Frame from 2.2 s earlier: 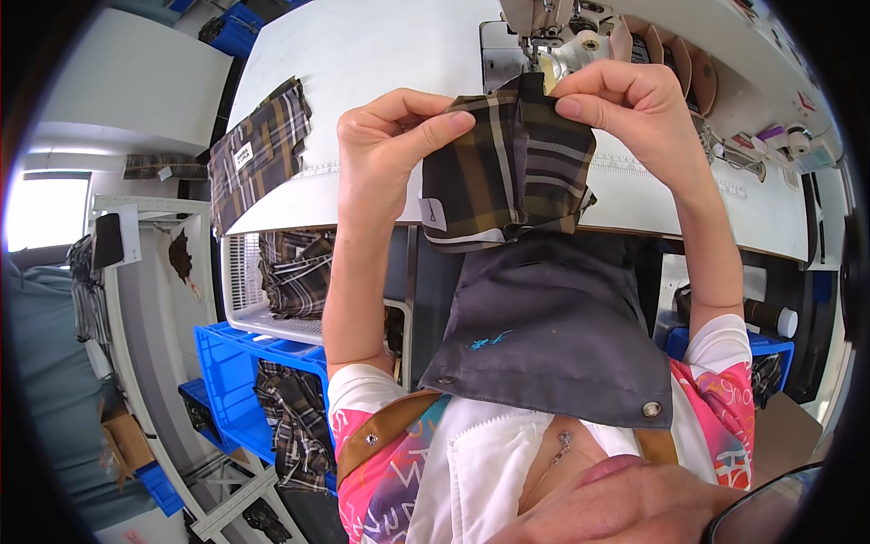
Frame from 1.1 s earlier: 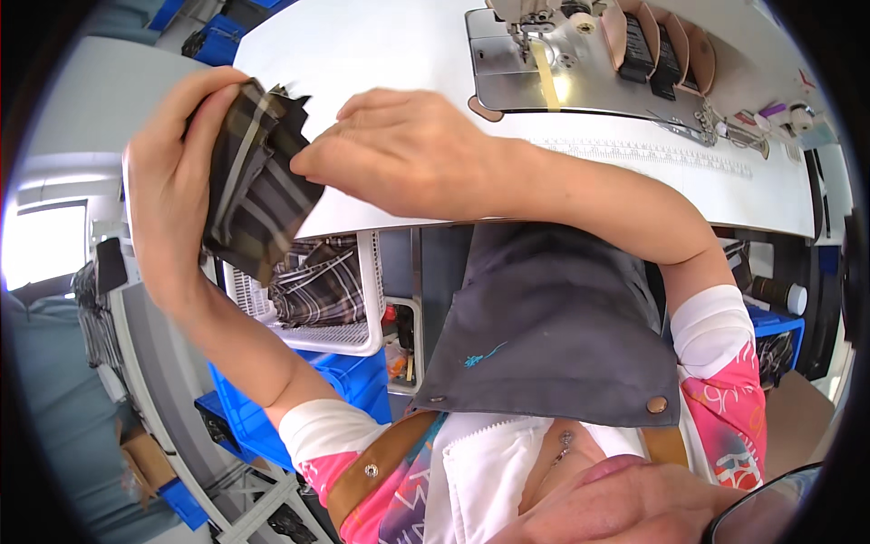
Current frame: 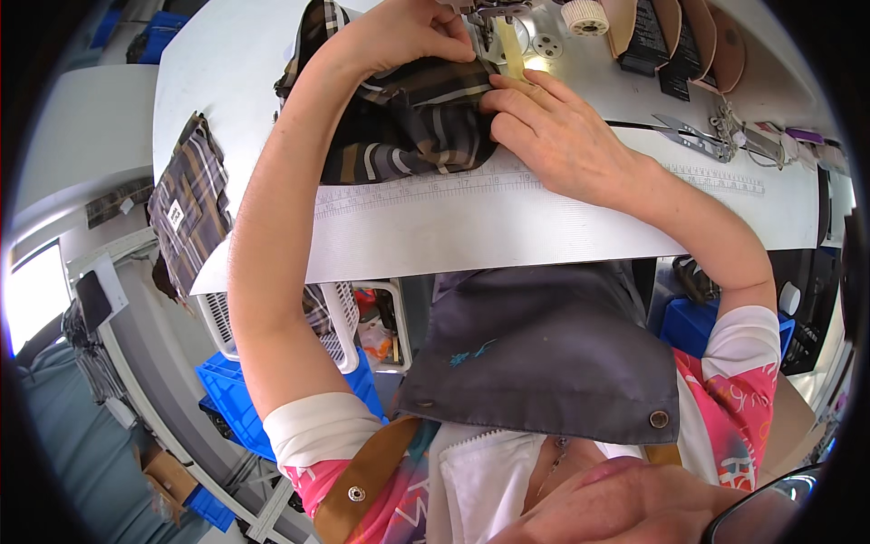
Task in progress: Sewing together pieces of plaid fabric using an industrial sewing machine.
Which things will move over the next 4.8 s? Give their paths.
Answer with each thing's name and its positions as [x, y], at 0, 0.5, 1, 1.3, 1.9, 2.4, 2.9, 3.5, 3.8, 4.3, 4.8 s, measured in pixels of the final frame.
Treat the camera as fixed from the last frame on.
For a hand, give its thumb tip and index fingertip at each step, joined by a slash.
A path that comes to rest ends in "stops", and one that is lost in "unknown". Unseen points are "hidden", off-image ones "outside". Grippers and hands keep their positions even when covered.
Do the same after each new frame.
dark plaid fabric piece with grey tag: [405, 116] [407, 89] [406, 77] [412, 93] [353, 46] [326, 33] [281, 147] [272, 239] [361, 121] [308, 432] [305, 449]
left hand: [469, 53]/[466, 39] [472, 40]/outside [472, 29]/outside [461, 36]/[441, 37] [448, 82]/[478, 66] [447, 43]/[469, 31] [355, 185]/[331, 136] [256, 229]/[247, 220] [335, 107]/[326, 85] [319, 436]/[293, 433] [313, 296]/[306, 291]
right hand: [515, 138]/[504, 126] [518, 131]/[511, 118] [515, 114]/[509, 103] [517, 114]/[508, 100] [526, 91]/[514, 70] [549, 70]/[539, 44] [540, 119]/[526, 88] [445, 73]/[444, 73] [483, 50]/[467, 34] [460, 47]/[445, 37] [345, 151]/[330, 134]

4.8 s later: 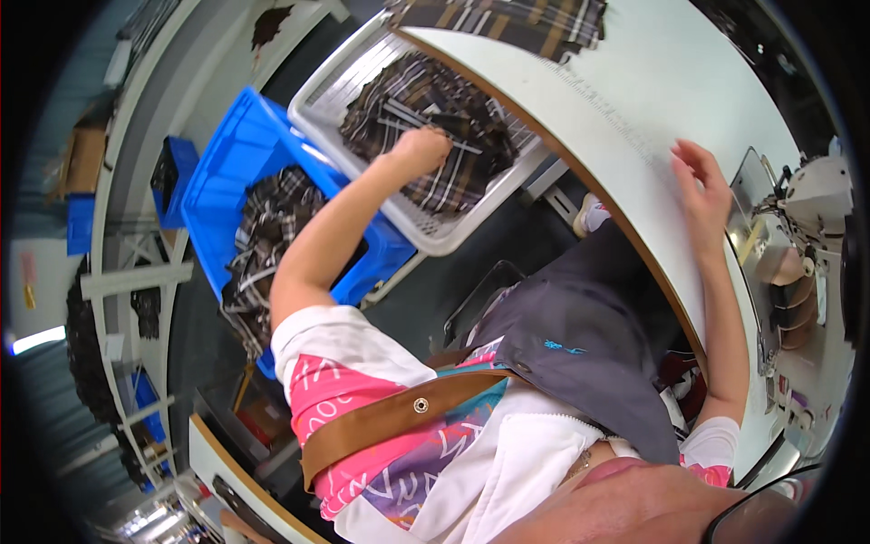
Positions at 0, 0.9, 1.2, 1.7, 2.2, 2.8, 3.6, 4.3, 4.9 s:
dark plaid fabric panel: [435, 156] [441, 156] [422, 144] [697, 308] [741, 344] [727, 345] stops
plaid fabric panel with white label: [510, 19] [567, 54] [602, 84] [547, 31] stops
left hand: [439, 163]/[439, 153] [451, 158]/[450, 152] [353, 112]/[356, 96] [723, 248]/[736, 235] [743, 312]/[741, 298] [728, 315]/[727, 299] [723, 300]/[727, 295] [719, 310]/[729, 305] [727, 316]/[728, 313]
right hand: [677, 159]/[679, 142] [666, 7]/[654, 5] [695, 78]/[692, 74] [769, 249]/[762, 232] [771, 321]/[764, 320] [744, 326]/[747, 313] [735, 323]/[734, 313] [732, 330]/[736, 321] [737, 332]/[745, 315]

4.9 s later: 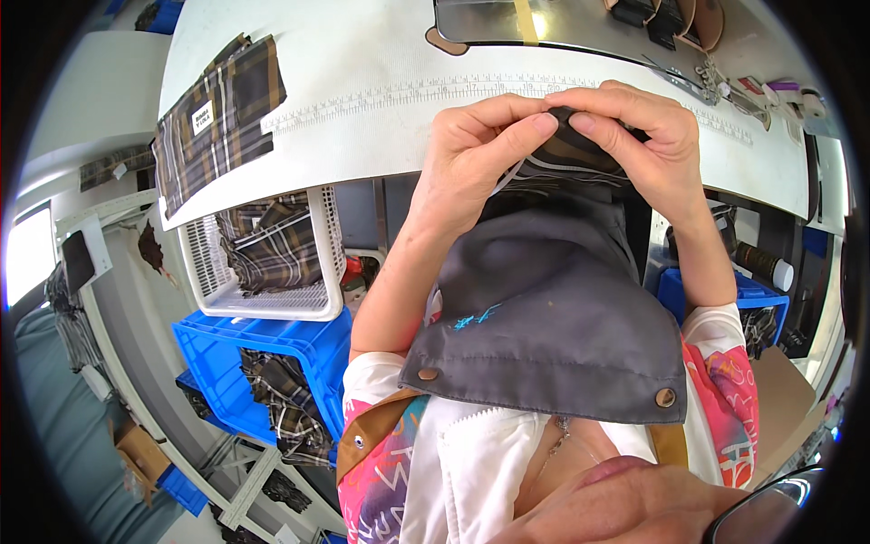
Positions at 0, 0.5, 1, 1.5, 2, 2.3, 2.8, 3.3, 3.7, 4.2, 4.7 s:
left hand: [545, 123]/[552, 112] [539, 125]/[540, 112] [548, 136]/[556, 120] [552, 134]/[564, 114] [549, 128]/[546, 117] [551, 124]/[551, 106] [549, 116]/[547, 102] [557, 124]/[539, 93] [545, 111]/[543, 96] [551, 113]/[551, 92] [546, 108]/[549, 102]
right hand: [577, 122]/[557, 98] [571, 129]/[572, 111] [578, 130]/[574, 112] [577, 137]/[568, 110] [575, 132]/[565, 110] [577, 120]/[577, 111] [577, 107]/[583, 102] [564, 100]/[579, 104] [570, 101]/[578, 98] stops

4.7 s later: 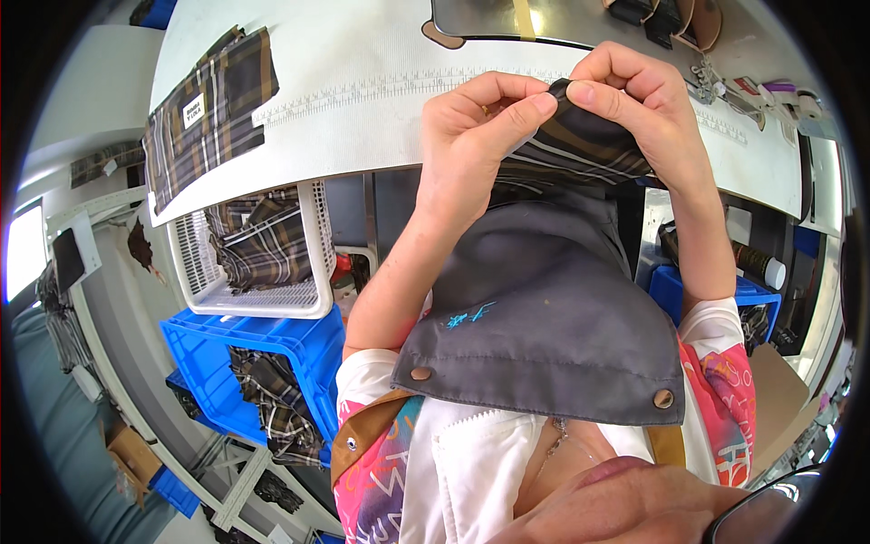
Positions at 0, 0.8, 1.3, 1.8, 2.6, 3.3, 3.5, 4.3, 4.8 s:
dark plaid fabric panel: [578, 146] [575, 148] [577, 147] [581, 147] [328, 196] [389, 69] [395, 67] [411, 57] [410, 59]
left hand: [544, 101]/[546, 96] [544, 101]/[545, 98] [553, 103]/[547, 95] [559, 104]/[553, 100] [275, 138]/[274, 127] outside outside outside outside
right hand: [572, 92]/[571, 92] [576, 112]/[584, 101] [582, 104]/[587, 99] [588, 101]/[587, 91] [302, 123]/[308, 118] [510, 1]/[514, 11] outside/[514, 5] outside [545, 14]/outside

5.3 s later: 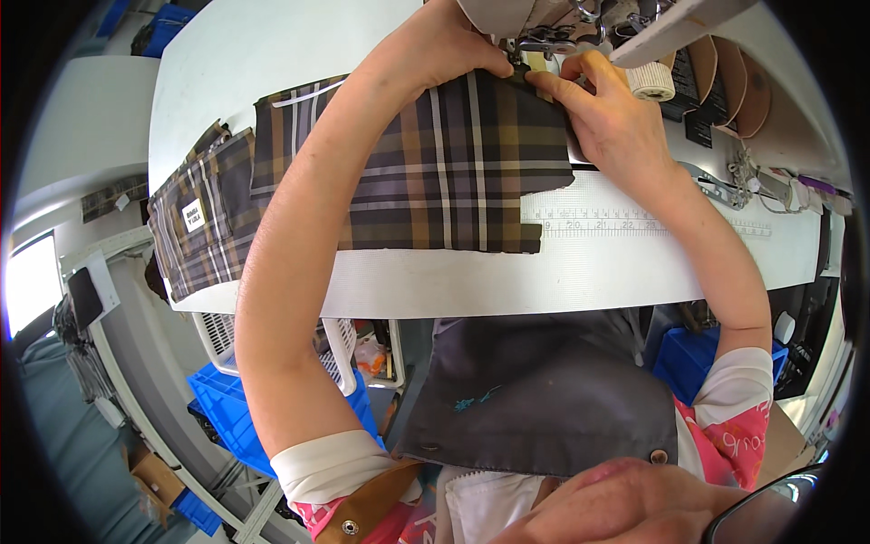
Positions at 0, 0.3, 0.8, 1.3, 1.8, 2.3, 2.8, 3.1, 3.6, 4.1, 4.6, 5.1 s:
dark plaid fabric panel: [419, 166] [417, 164] [419, 163] [419, 165] [416, 165] [415, 160] [415, 157] [413, 162] [416, 161] [414, 149] [374, 148] [365, 146]
left hand: [510, 68]/[502, 31] [505, 67]/[491, 41] [502, 68]/[490, 37] [508, 69]/[506, 31] [499, 66]/[498, 31] [509, 68]/[508, 32] [504, 66]/[503, 24] [501, 73]/[498, 31] [504, 74]/[501, 29] [504, 60]/[506, 17] [507, 114]/[495, 99] [501, 122]/[506, 90]
right hand: [574, 96]/[535, 73] [574, 97]/[536, 72] [565, 95]/[541, 64] [528, 131]/[532, 80] [538, 128]/[535, 74] [527, 127]/[534, 76] [523, 130]/[534, 73] [525, 130]/[536, 76] [536, 139]/[539, 97] [531, 124]/[535, 73] [542, 109]/[539, 74] [558, 105]/[536, 87]

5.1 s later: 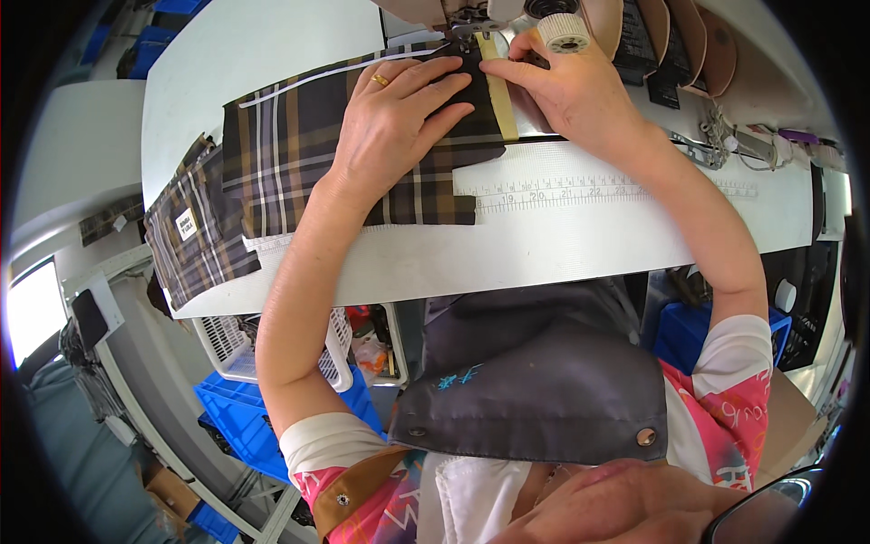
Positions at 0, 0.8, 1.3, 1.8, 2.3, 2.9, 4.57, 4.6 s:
dark plaid fabric panel: [337, 143] [337, 121] [355, 120] stops
black printed care label: hidden hidden hidden [602, 118] [596, 128] [530, 138] [377, 207] [387, 226]
black care label with barcode: hidden hidden hidden [660, 62] [590, 114] [530, 135] [377, 207] [387, 226]
left hand: [462, 107]/[464, 76] [471, 111]/[480, 77] [608, 85]/[623, 95] [603, 87]/[619, 94] [586, 81]/[608, 79] [489, 140]/[486, 116] [343, 204]/[341, 194] [352, 220]/[349, 210]
right hand: [519, 85]/[494, 69] [653, 54]/[651, 36] [644, 94]/[650, 80] [675, 62]/[672, 46] [634, 167]/[630, 156] [592, 138]/[584, 134] [477, 188]/[478, 183] [470, 183]/[472, 181]

